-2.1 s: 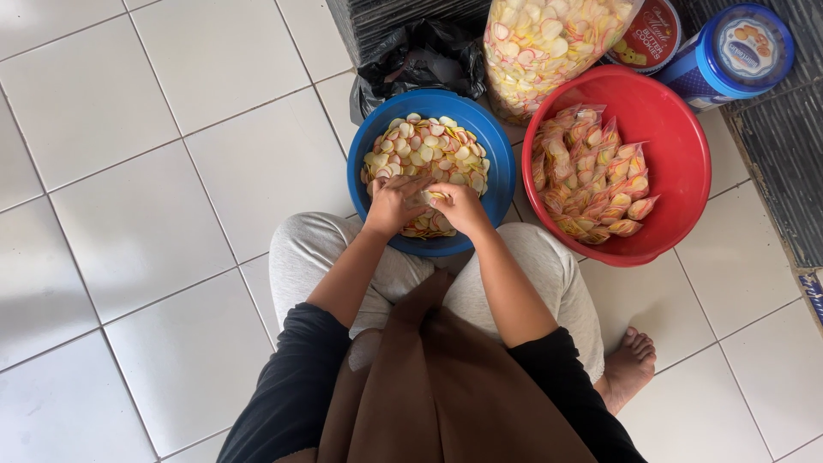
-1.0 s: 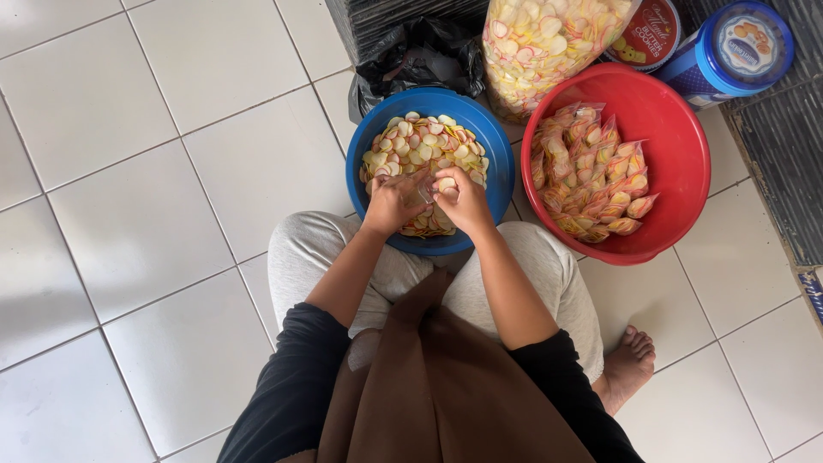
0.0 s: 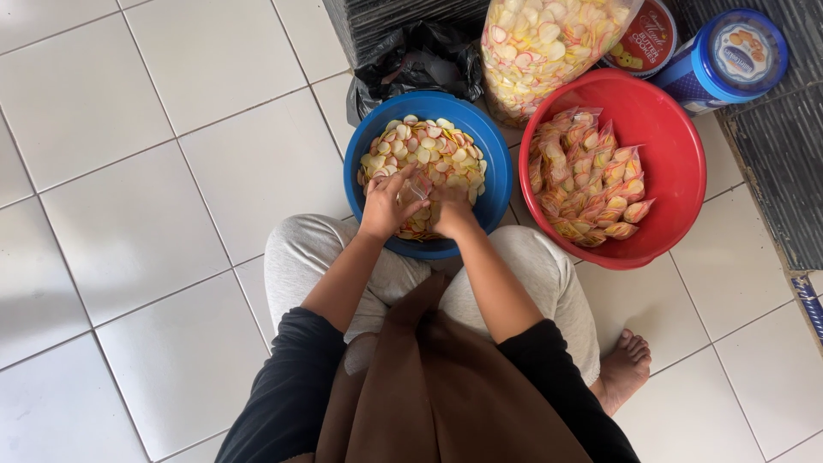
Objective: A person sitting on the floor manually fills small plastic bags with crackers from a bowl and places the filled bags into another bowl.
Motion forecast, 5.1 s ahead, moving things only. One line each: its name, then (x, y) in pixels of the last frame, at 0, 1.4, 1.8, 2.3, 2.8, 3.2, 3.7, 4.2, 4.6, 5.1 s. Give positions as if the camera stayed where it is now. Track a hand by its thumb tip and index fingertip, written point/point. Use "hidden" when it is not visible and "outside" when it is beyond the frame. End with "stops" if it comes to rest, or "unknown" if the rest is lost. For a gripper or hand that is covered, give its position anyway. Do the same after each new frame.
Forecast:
right hand: (423, 225)/(430, 183) (446, 186)/(441, 165) (420, 236)/(424, 204) (446, 188)/(442, 181) (426, 191)/(412, 180) (435, 185)/(424, 177) (428, 228)/(424, 203) (445, 197)/(442, 188) (433, 178)/(439, 175) (427, 181)/(429, 181)

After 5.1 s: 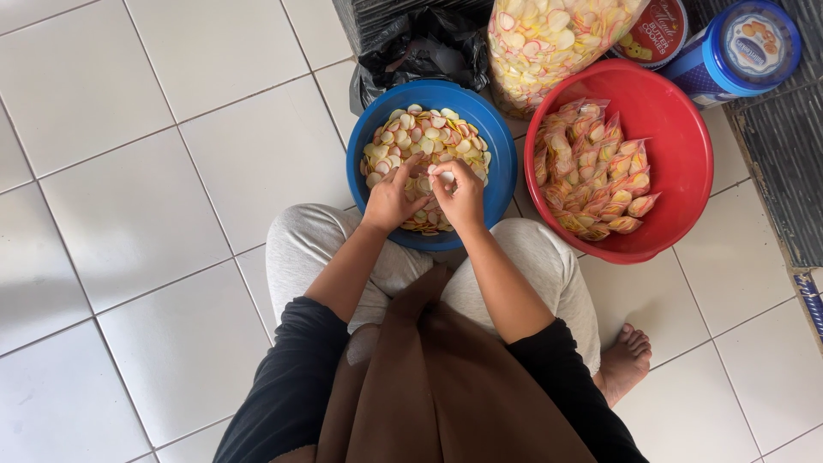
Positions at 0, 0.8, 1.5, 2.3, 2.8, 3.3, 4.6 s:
left hand: (427, 199)/(422, 152) (430, 198)/(414, 149) (432, 188)/(416, 192) (423, 199)/(415, 165) (420, 190)/(421, 173) (429, 201)/(423, 165) (419, 189)/(416, 156)
right hand: (432, 173)/(434, 173) (433, 184)/(429, 185) (439, 173)/(441, 163) (421, 222)/(425, 201) (432, 219)/(434, 215) (432, 185)/(428, 181) (449, 192)/(447, 180)

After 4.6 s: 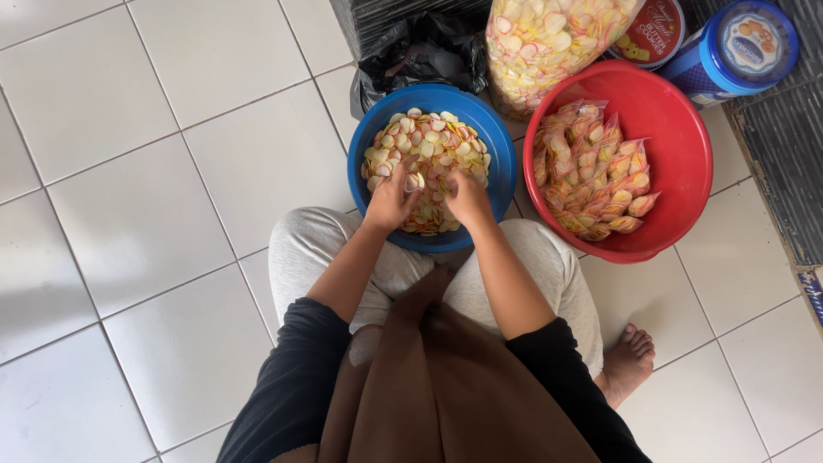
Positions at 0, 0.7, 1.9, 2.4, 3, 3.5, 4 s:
left hand: (419, 190)/(416, 158) (432, 201)/(421, 180) (427, 202)/(416, 179) (420, 194)/(416, 163) (428, 203)/(419, 160) stops
right hand: (449, 194)/(447, 182) (436, 201)/(434, 198) (427, 189)/(412, 185) (437, 226)/(438, 200) (450, 176)/(448, 169) (429, 189)/(423, 179) (425, 188)/(421, 185)

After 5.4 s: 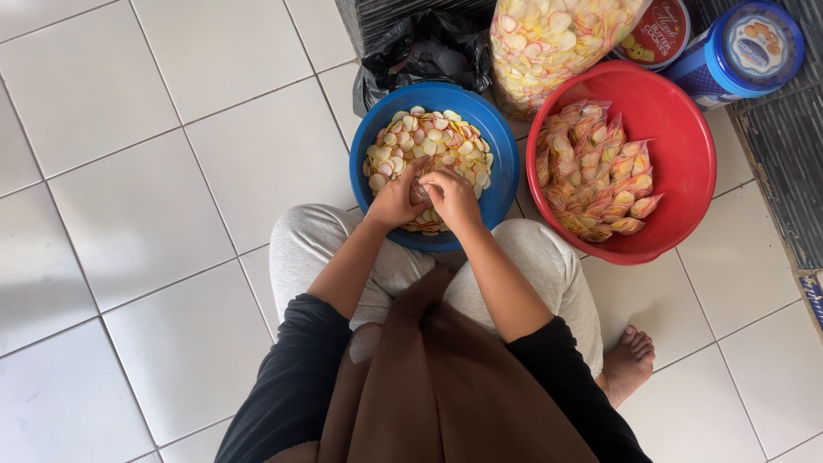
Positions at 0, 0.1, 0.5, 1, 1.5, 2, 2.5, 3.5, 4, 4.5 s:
small clear plastic bag: (419, 190) (421, 191) (418, 191) (421, 190) (422, 189) (421, 189) (418, 189) (417, 188) (428, 178) (567, 165)
left hand: (430, 206)/(428, 159) (430, 206)/(429, 159) (432, 204)/(431, 161) (429, 205)/(429, 158) (429, 204)/(428, 158) (428, 204)/(428, 157) (428, 205)/(427, 158) (425, 203)/(425, 157) (443, 191)/(437, 158) (589, 164)/(592, 153)
right hand: (428, 184)/(419, 181) (434, 180)/(427, 176) (423, 187)/(418, 183) (430, 188)/(425, 183) (431, 189)/(430, 186) (436, 184)/(419, 184) (427, 195)/(418, 189) (424, 196)/(419, 188) (442, 184)/(441, 181) (603, 151)/(604, 143)

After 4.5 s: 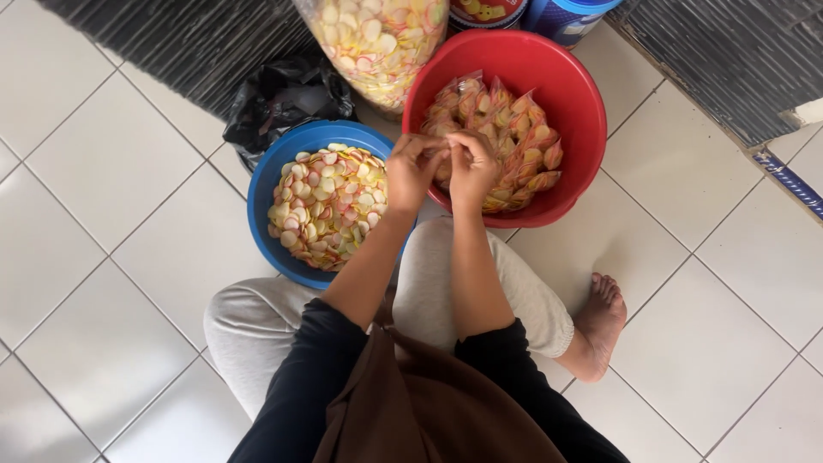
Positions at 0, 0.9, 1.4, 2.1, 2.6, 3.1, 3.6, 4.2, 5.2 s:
small clear plastic bag: hidden hidden hidden (279, 106) (274, 116) (274, 110) (325, 176) (321, 236) (329, 245)
left hand: (450, 154)/(446, 143) (342, 148)/(335, 135) (319, 111)/(309, 105) (272, 116)/(265, 118) (263, 132)/(253, 133) (280, 107)/(281, 114) (307, 186)/(297, 186) (311, 237)/(314, 238) (319, 233)/(329, 239)
right hand: (454, 138)/(448, 132) (367, 172)/(359, 166) (336, 229)/(326, 202) (329, 213)/(328, 192) (340, 212)/(337, 200) (333, 218)/(331, 207) (337, 177)/(337, 180) (328, 244)/(332, 234) (333, 247)/(324, 227)

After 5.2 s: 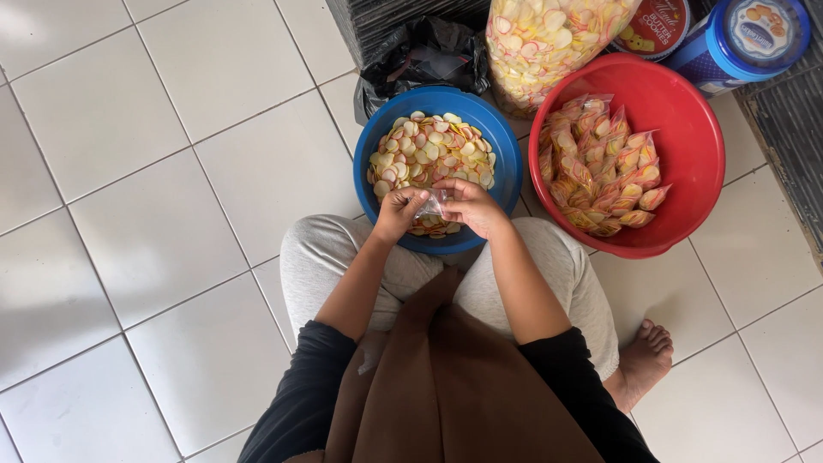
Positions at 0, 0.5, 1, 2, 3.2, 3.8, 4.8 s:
small clear plastic bag: (432, 203) (435, 197) (430, 199) (414, 184) (431, 190) (424, 190) (425, 186)
left hand: (428, 189)/(433, 198) (446, 218)/(433, 173) (437, 208)/(433, 187) (426, 188)/(406, 161) (433, 200)/(424, 169) (430, 198)/(422, 171) (430, 193)/(415, 161)
right hand: (437, 207)/(433, 185) (437, 187)/(438, 184) (435, 195)/(440, 190) (424, 219)/(428, 211) (446, 184)/(438, 171) (432, 189)/(432, 172) (456, 176)/(455, 164)

